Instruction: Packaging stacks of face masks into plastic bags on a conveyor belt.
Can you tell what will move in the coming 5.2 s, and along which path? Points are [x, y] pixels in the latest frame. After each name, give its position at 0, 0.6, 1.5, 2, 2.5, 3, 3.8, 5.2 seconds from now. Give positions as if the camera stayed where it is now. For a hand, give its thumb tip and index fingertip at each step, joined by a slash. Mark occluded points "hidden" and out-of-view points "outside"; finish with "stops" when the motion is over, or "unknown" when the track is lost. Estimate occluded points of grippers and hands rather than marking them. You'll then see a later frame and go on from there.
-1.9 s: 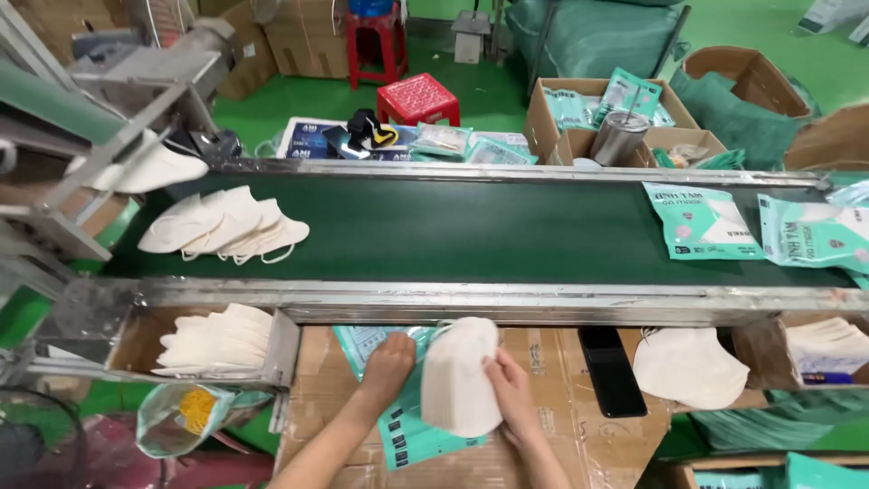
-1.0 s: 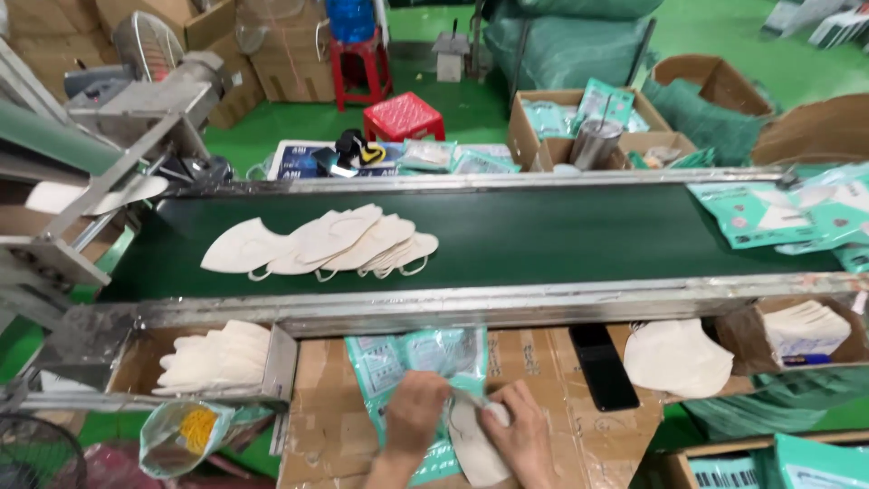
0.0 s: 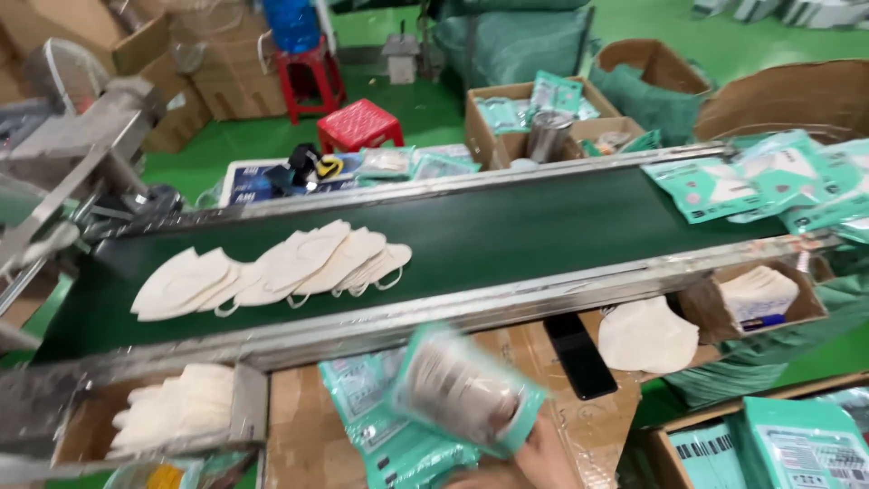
teal plastic mask bag: [464, 390] [488, 452] [620, 228] [721, 185] stops
stack of white face masks: [326, 265] [326, 265] [324, 264] [574, 391] [550, 404] [558, 395] [441, 424] hidden
teal plastic mask bag: [364, 391] [364, 391] [364, 391] [364, 391] [364, 391] [386, 383] [371, 394] [462, 429]
right hand: [499, 427]/[501, 404] [529, 405]/[527, 395] [561, 280]/[578, 260] [555, 390]/[553, 351] [537, 428]/[574, 358] [571, 392]/[565, 387] [440, 398]/[441, 388] [492, 445]/[493, 425]

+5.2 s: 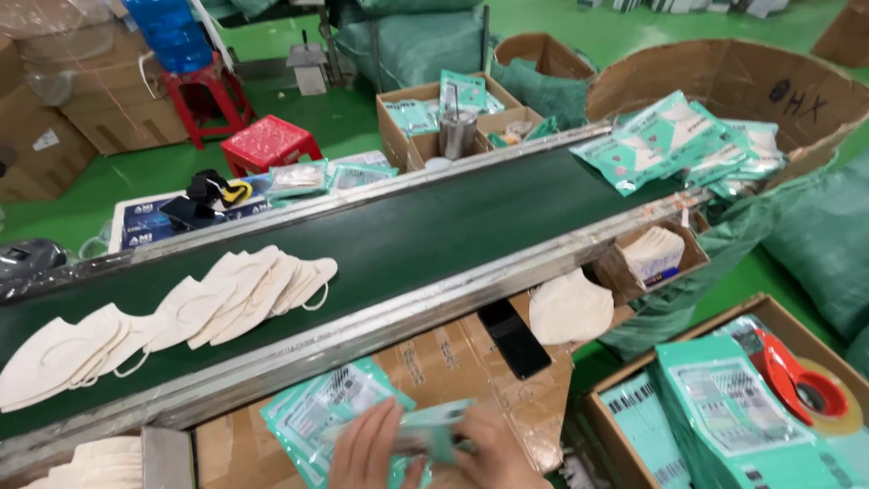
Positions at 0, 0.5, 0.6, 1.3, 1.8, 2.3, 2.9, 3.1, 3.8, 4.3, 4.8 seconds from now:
stack of white face masks: hidden [425, 479] outside hidden hidden hidden hidden hidden hidden hidden hidden
teal plastic mask bag: [414, 432] [433, 458] [440, 469] [454, 366] [502, 209] stops
stack of white face masks: [244, 296] [244, 296] [244, 296] [244, 296] [392, 316] [489, 402] [491, 393] [494, 386] [408, 444] [412, 442] [418, 392]
teal plastic mask bag: [333, 407] [333, 407] [333, 407] [333, 407] [333, 407] [333, 407] [333, 407] [333, 407] [325, 424] [384, 383] [410, 388]
left hand: [416, 448]/[392, 405] [372, 447]/[369, 434] [376, 447]/[373, 435] [394, 378]/[351, 344] [409, 338]/[418, 314] [488, 440]/[448, 355] [495, 429]/[464, 361] [488, 419]/[456, 367] [375, 439]/[374, 425] [378, 448]/[348, 429] [433, 462]/[429, 441]
right hand: [446, 441]/[445, 422] [478, 397]/[475, 390] [482, 397]/[481, 393] [462, 355]/[473, 344] [462, 349]/[466, 303] [492, 422]/[509, 351] [485, 427]/[515, 350] [518, 398]/[515, 372] [420, 413]/[417, 405] [432, 420]/[435, 403] [446, 421]/[440, 412]

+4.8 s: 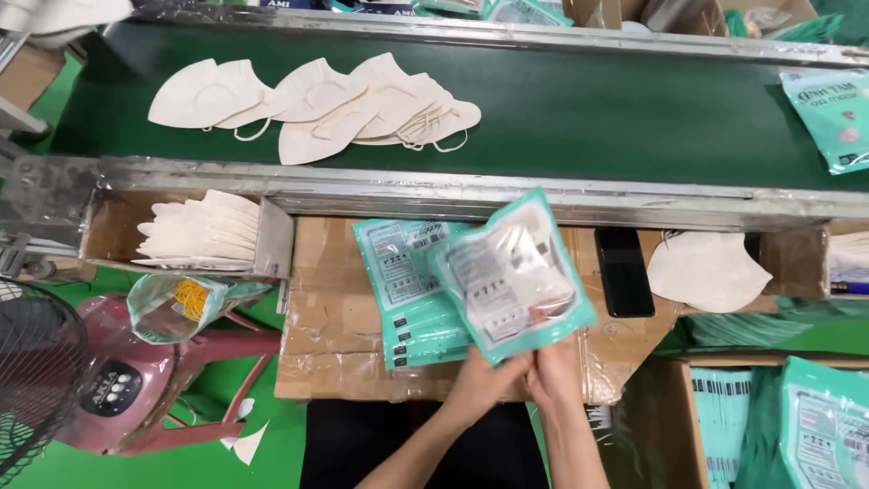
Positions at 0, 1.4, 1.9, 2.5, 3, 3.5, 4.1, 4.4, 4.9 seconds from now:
teal plastic mask bag: [516, 276] [653, 237] [798, 125] stops
stack of white face masks: [377, 109] [377, 109] [561, 240] [594, 315] [599, 326] [588, 318] [477, 333] [491, 330] [488, 305]
teal plastic mask bag: [405, 269] [405, 269] [405, 269] [405, 269] [405, 269] [422, 271] [425, 268] [469, 277] [446, 250]
left hand: [516, 351]/[517, 331] [450, 211]/[398, 165] [562, 266]/[588, 254] [574, 360]/[563, 267] [578, 361]/[560, 277] [459, 316]/[460, 299] [441, 309]/[445, 298] [467, 339]/[467, 332] [464, 309]/[455, 293]
right hand: [533, 318]/[528, 307] [643, 242]/[665, 234] [596, 278]/[625, 230] [570, 347]/[626, 285] [563, 364]/[650, 307] [604, 325]/[604, 314] [485, 312]/[482, 305] [501, 317]/[512, 299] [514, 334]/[502, 320]

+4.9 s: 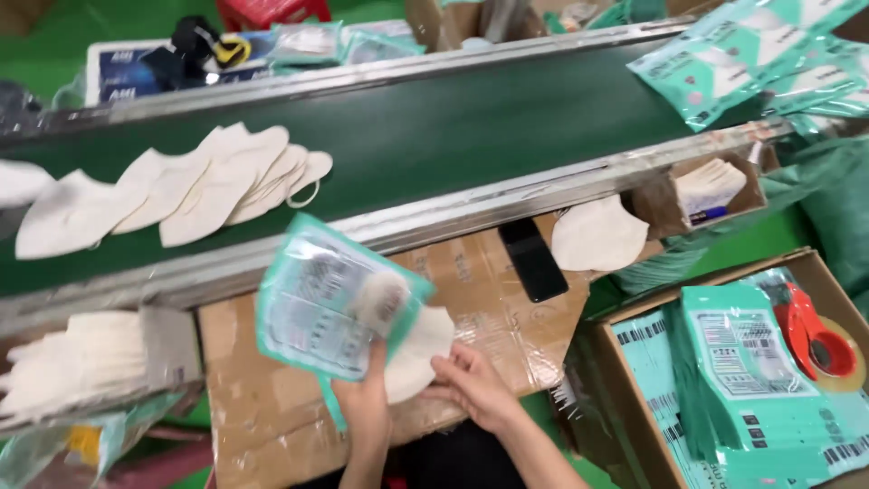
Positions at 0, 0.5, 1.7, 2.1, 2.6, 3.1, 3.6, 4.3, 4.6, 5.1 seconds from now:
teal plastic mask bag: [339, 299] [431, 340] [438, 384] [565, 113] stops
stack of white face masks: [231, 179] [231, 179] [231, 179] [202, 181] [525, 317] [501, 340] [483, 311] [408, 369] [414, 363] [412, 317]
teal plastic mask bag: [337, 322] [337, 322] [337, 322] [337, 322] [337, 322] [337, 322] [339, 323] [363, 329] [369, 317] [410, 314]
left hand: [387, 343]/[376, 330] [443, 354]/[435, 322] [428, 364]/[422, 353] [263, 187]/[230, 142] [497, 347]/[484, 280] [496, 363]/[466, 294] [375, 363]/[371, 353] [385, 377]/[384, 362] [387, 372]/[376, 352] [460, 416]/[458, 403]
right hand: [441, 351]/[427, 341] [468, 354]/[471, 334] [463, 345]/[462, 336] [500, 208]/[513, 183] [509, 332]/[517, 279] [488, 373]/[521, 291] [510, 309]/[504, 297] [420, 351]/[425, 334] [430, 340]/[439, 317] [452, 351]/[449, 346]

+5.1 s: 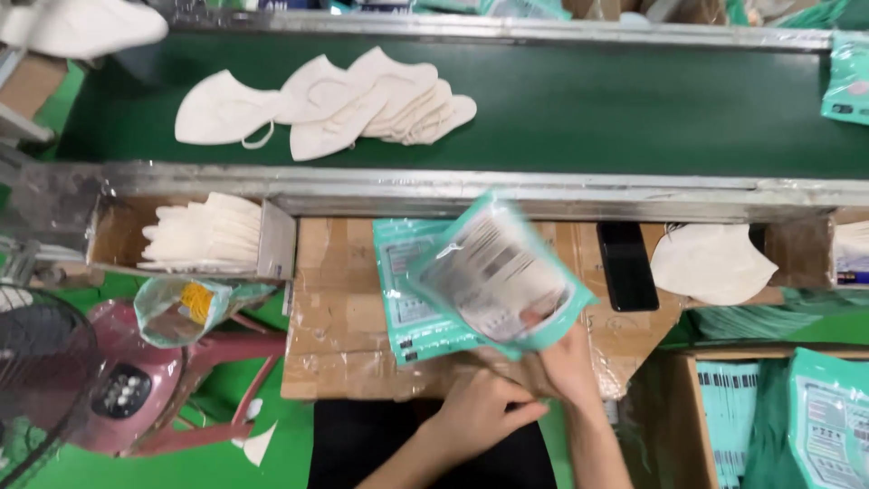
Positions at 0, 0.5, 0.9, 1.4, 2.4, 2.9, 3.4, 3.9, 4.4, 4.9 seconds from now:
stack of white face masks: [502, 278] [510, 351] [513, 353] hidden hidden hidden hidden hidden hidden hidden
teal plastic mask bag: [500, 276] [516, 347] [520, 348] [710, 130] [803, 98] stops
stack of white face masks: [373, 103] [373, 103] [373, 103] [375, 107] [594, 318] [590, 306] [483, 346] [509, 334] [515, 303] [512, 292]
teal plastic mask bag: [410, 278] [410, 278] [410, 278] [410, 278] [410, 278] [410, 278] [429, 288] [500, 270] [475, 259] [462, 243]
left hand: [531, 384]/[532, 372] [471, 305]/[468, 297] [490, 321]/[486, 308] [432, 155]/[378, 76] [571, 350]/[568, 270] [511, 328]/[510, 293] [456, 328]/[462, 310] [467, 318]/[442, 294] [488, 328]/[487, 308] [486, 313]/[476, 289]
right hand: [530, 324]/[528, 319] [574, 301]/[575, 292] [559, 318]/[565, 310] [713, 225]/[728, 199] [571, 335]/[633, 276] [614, 311]/[609, 307] [498, 322]/[498, 308] [523, 314]/[534, 299] [525, 333]/[517, 320] [538, 309]/[545, 288]

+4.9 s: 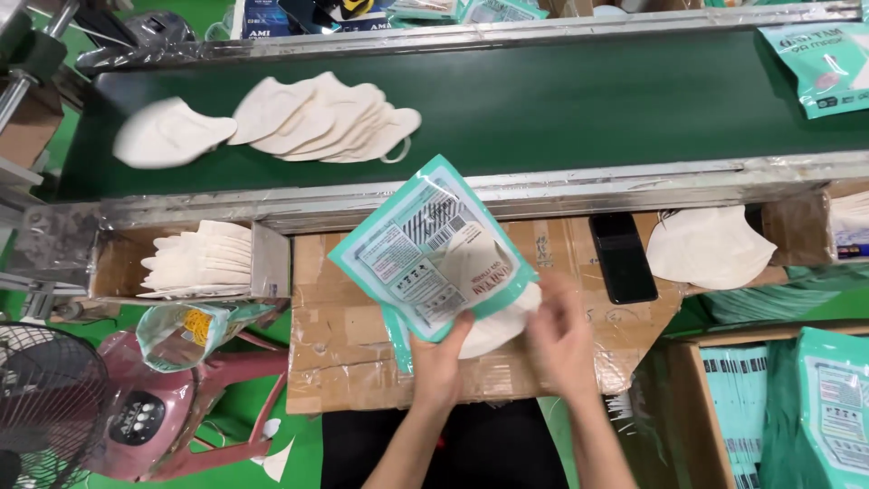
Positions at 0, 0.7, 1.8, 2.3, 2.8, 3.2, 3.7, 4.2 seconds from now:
stack of white face masks: [489, 292] [467, 291] [521, 353] hidden hidden hidden hidden hidden
teal plastic mask bag: [434, 249] [408, 251] [529, 342] [530, 334] [742, 102] stops
stack of white face masks: [326, 120] [326, 120] [326, 120] [326, 120] [326, 120] [495, 188] [553, 304] [557, 304]
left hand: [471, 315]/[460, 292] [448, 309]/[430, 289] [469, 315]/[464, 315] [504, 325]/[496, 306] [424, 223]/[367, 146] [505, 219]/[522, 192] [547, 352]/[519, 257] [542, 322]/[526, 257]
right hand: [522, 305]/[529, 284] [489, 325]/[482, 303] [578, 297]/[575, 289] [543, 317]/[549, 307] [621, 228]/[634, 206] [587, 278]/[614, 233] [549, 332]/[597, 264] [566, 318]/[590, 275]

